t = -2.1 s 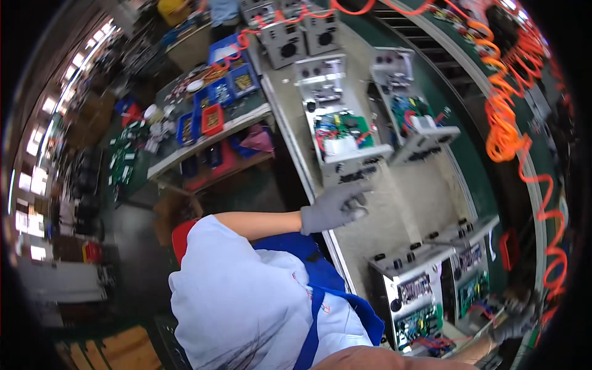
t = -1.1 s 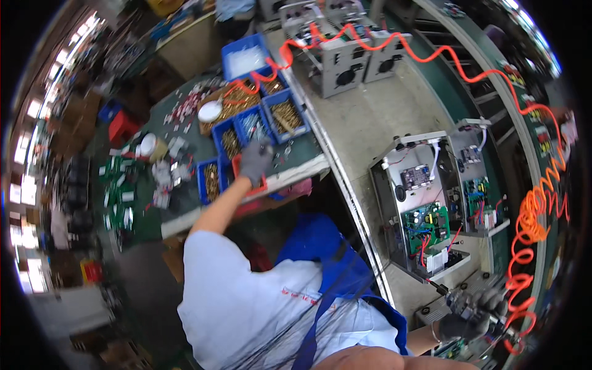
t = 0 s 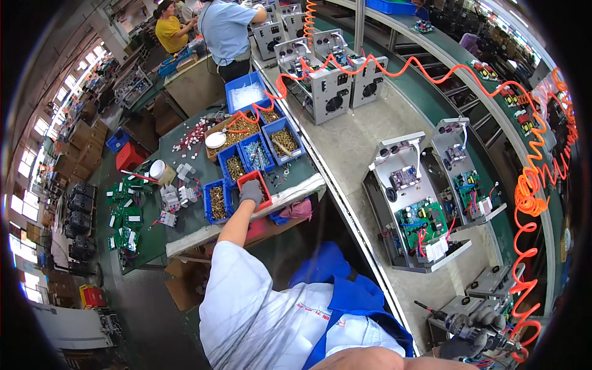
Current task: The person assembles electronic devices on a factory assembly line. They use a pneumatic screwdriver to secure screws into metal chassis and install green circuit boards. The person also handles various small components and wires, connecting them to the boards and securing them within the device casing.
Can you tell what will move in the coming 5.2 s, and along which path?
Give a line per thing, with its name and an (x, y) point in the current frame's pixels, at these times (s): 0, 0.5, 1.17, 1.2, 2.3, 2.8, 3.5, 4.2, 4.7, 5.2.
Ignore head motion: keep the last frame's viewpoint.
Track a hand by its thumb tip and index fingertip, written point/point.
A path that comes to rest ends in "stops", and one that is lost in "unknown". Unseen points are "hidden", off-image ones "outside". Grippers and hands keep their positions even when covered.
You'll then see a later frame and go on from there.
pneumatic screwdriver with orange coiled hose: (474, 333) (473, 308) outside hidden hidden hidden (539, 313) (539, 308) hidden hidden
handful of small brass screws: hidden (248, 184) (468, 310) (471, 316) (510, 324) (504, 321) (496, 318) (496, 309) (502, 308) (508, 311)
left hand: (260, 191)/(257, 187) (244, 177)/(248, 173) (469, 304)/(468, 305) (472, 311)/(471, 311) (515, 317)/(511, 321) (502, 311)/(499, 312) (504, 313)/(502, 314) (502, 306)/(501, 306) (510, 300)/(509, 304) (516, 302)/(515, 307)
right hand: (484, 332)/(499, 311) (486, 311)/(501, 289) unknown

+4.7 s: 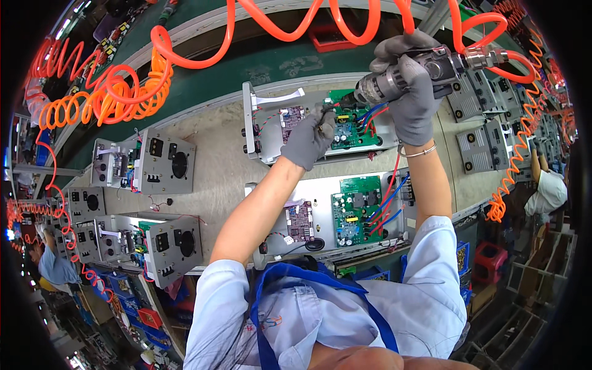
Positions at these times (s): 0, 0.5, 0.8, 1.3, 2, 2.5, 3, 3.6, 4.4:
pneumatic screwdriver with orange coiled hose: (412, 76) (423, 78) (412, 67) (394, 59) (404, 54) (427, 80) (419, 70) (408, 54) (391, 73)
left hand: (316, 107)/(324, 109) (315, 104)/(328, 105) (325, 122)/(335, 119) (326, 119)/(334, 119) (325, 112)/(331, 114) (320, 105)/(327, 106) (327, 125)/(336, 119) (326, 117)/(335, 119) (323, 115)/(331, 114)
right hand: (407, 62)/(406, 29) (427, 65)/(426, 36) (394, 58)/(398, 41) (374, 55)/(380, 46) (398, 37)/(398, 18) (431, 68)/(429, 38) (404, 59)/(412, 45) (395, 43)/(399, 34) (378, 67)/(380, 49)

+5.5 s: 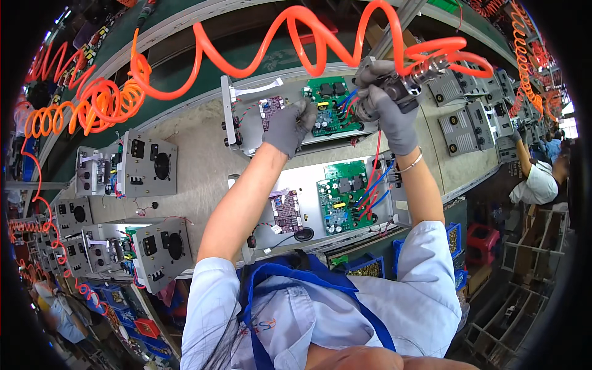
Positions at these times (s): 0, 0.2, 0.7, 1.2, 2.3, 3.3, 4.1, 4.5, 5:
pneumatic screwdriver with orange coiled hose: (390, 92) (389, 102) (381, 95) (399, 99) (430, 192) (404, 175) (436, 192) (441, 201) (415, 183)
handful of small brass screws: hidden hidden hidden hidden (303, 160) hidden (327, 155) (336, 159) hidden
left hand: (299, 103)/(305, 102) (299, 103)/(304, 103) (301, 108)/(309, 107) (310, 132)/(315, 129) (301, 140)/(309, 142) (319, 144)/(325, 144) (318, 141)/(324, 151) (330, 149)/(339, 162) (316, 151)/(322, 149)
right hand: (374, 88)/(374, 65) (372, 99)/(373, 78) (357, 92)/(361, 87) (385, 94)/(384, 68) (429, 181)/(442, 151) (395, 172)/(402, 141) (460, 189)/(476, 161) (459, 197)/(477, 170) (391, 175)/(403, 157)

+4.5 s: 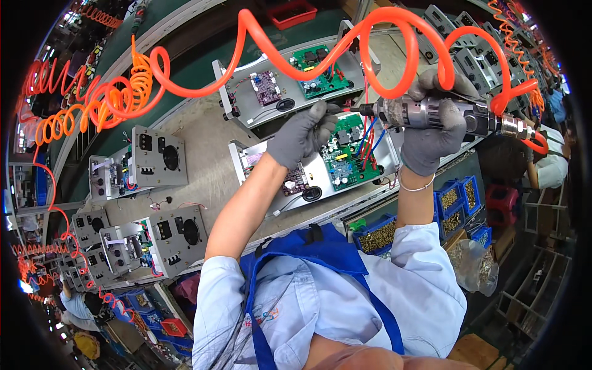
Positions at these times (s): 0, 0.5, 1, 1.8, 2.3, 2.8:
pneumatic screwdriver with orange coiled hose: (430, 115) (402, 107) (390, 102) (429, 106) (430, 112) (421, 110)
left hand: (320, 102)/(333, 115) (310, 111)/(317, 110) (315, 114)/(321, 111) (311, 100)/(323, 108) (324, 106)/(339, 126) (319, 108)/(334, 122)
right hand: (447, 105)/(456, 77) (376, 103)/(382, 83) (359, 101)/(365, 88) (439, 97)/(447, 65) (427, 98)/(438, 74) (402, 102)/(410, 82)

